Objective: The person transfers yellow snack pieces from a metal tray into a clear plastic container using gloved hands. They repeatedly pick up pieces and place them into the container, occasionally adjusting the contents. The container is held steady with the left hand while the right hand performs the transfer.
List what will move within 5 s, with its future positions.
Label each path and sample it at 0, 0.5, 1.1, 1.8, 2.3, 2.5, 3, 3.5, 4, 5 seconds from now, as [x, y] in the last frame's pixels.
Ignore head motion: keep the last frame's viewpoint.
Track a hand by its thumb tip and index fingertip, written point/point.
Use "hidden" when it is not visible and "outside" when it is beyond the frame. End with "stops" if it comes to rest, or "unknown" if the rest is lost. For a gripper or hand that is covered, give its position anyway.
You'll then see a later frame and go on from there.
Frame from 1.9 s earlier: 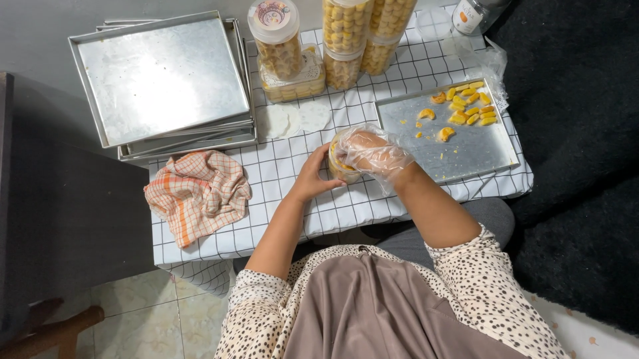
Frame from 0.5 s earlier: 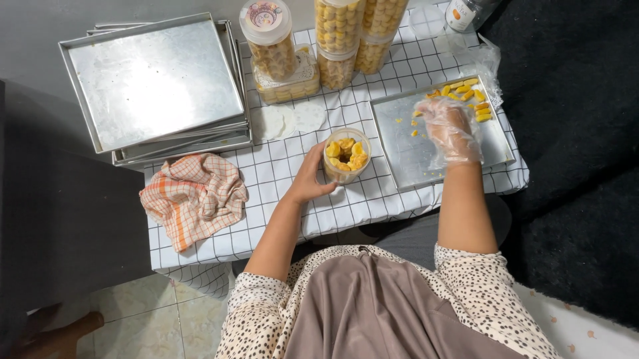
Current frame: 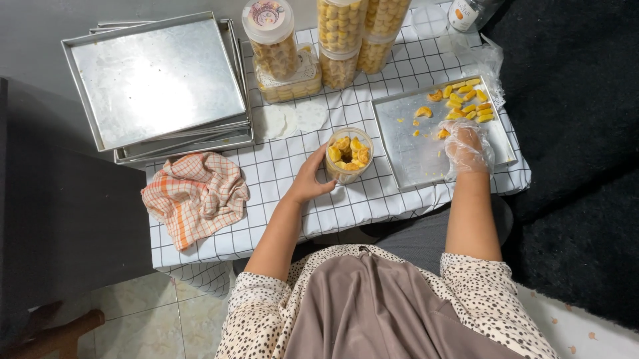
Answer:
yellow crescent cookie: [443, 134] [402, 122] hidden hidden hidden hidden hidden hidden hidden hidden
yellow crescent cookie: [423, 112] [423, 112] [423, 112] [423, 112] [423, 112] [423, 112] [418, 114] [336, 156] hidden hidden
right hand: [453, 135]/[441, 129] [393, 131]/[397, 117] [343, 163]/[344, 163] [346, 158]/[342, 160] [442, 98]/[435, 90] [427, 112]/[417, 104] [417, 115]/[414, 112] [337, 162]/[342, 159] [343, 156]/[343, 158] [427, 103]/[425, 94]

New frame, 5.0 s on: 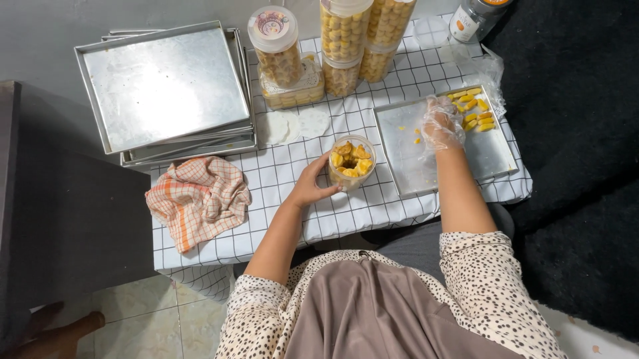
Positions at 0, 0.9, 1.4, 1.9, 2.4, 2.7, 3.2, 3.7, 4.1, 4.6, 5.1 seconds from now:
right hand: [431, 111]/[429, 102] [420, 115]/[426, 111] [350, 173]/[344, 168] [349, 172]/[346, 166] [343, 170]/[349, 167] [337, 175]/[345, 164] [343, 171]/[348, 168] [344, 168]/[345, 163] [461, 67]/[455, 66] [465, 117]/[461, 115] [458, 121]/[451, 117]

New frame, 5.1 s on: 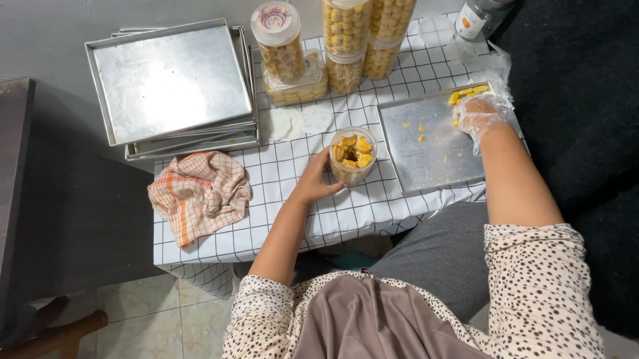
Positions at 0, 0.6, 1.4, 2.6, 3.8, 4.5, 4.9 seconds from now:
yellow oblong cookie: [455, 123] [450, 128] [350, 159] [348, 165] hidden hidden hidden
yellow oblong cookie: [463, 120] [463, 120] [463, 120] [463, 120] hidden [400, 109] [350, 161]
right hand: [463, 121]/[457, 118] [455, 122]/[457, 118] [356, 161]/[354, 156] [356, 161]/[352, 159] [460, 117]/[461, 110] [399, 116]/[399, 108] [352, 169]/[351, 163]

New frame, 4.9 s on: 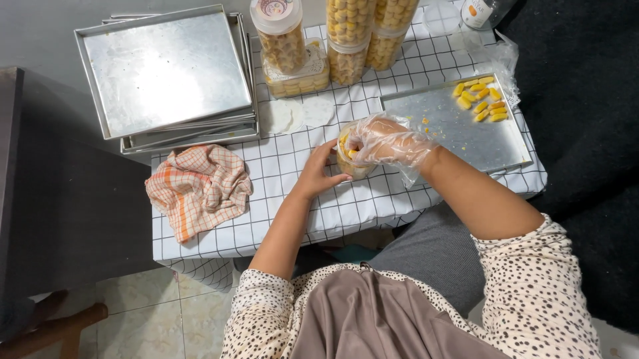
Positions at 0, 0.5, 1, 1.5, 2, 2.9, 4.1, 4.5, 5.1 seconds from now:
yellow oblong cookie: [463, 103] [463, 103] [463, 103] [463, 103] [463, 103] hidden [351, 159] [353, 163] hidden
right hand: [354, 161]/[352, 154] [356, 158]/[351, 153] [352, 160]/[347, 151] [359, 158]/[355, 154] [362, 128]/[359, 128] [466, 97]/[469, 96] [352, 165]/[350, 156] [359, 161]/[355, 156] [428, 76]/[417, 75]

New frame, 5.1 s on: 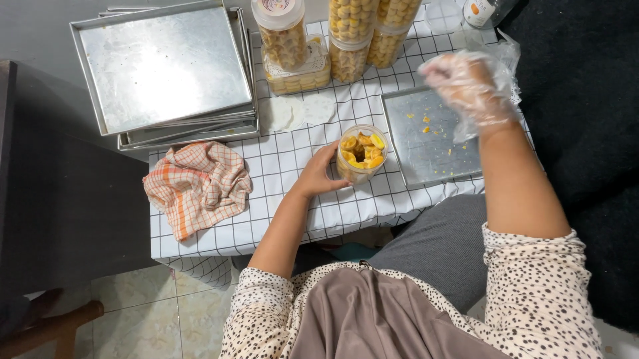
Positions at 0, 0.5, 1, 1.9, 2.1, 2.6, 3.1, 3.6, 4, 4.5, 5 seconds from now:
yellow oblong cookie: [483, 93] [483, 93] [483, 93] [483, 93] [483, 93] [483, 93] [483, 93] [468, 93] [457, 93] [443, 93] [353, 157]
right hand: [430, 74]/[419, 73] [469, 91]/[468, 92] [459, 105]/[467, 96] [351, 165]/[350, 159] [357, 159]/[351, 156] [357, 157]/[351, 155] [498, 75]/[491, 72] [476, 82]/[488, 97] [476, 93]/[474, 93] [442, 101]/[449, 97] [353, 162]/[358, 158]

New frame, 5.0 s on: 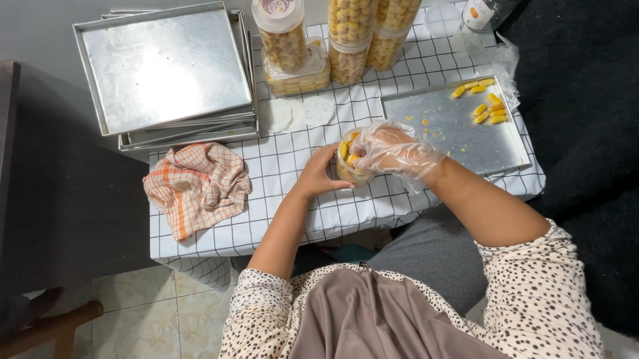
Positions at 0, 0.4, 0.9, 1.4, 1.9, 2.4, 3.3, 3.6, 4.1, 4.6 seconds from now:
yellow oblong cookie: [480, 109] [480, 109] [480, 109] [480, 109] [480, 109] [480, 109] [428, 98] [411, 95] [347, 153] hidden
right hand: [353, 162]/[358, 159] [360, 160]/[353, 158] [356, 145]/[352, 140] [341, 153]/[349, 146] [427, 81]/[426, 97] [495, 108]/[497, 108] [468, 110]/[472, 107] [402, 100]/[408, 88] [346, 160]/[348, 151] [353, 159]/[350, 155]

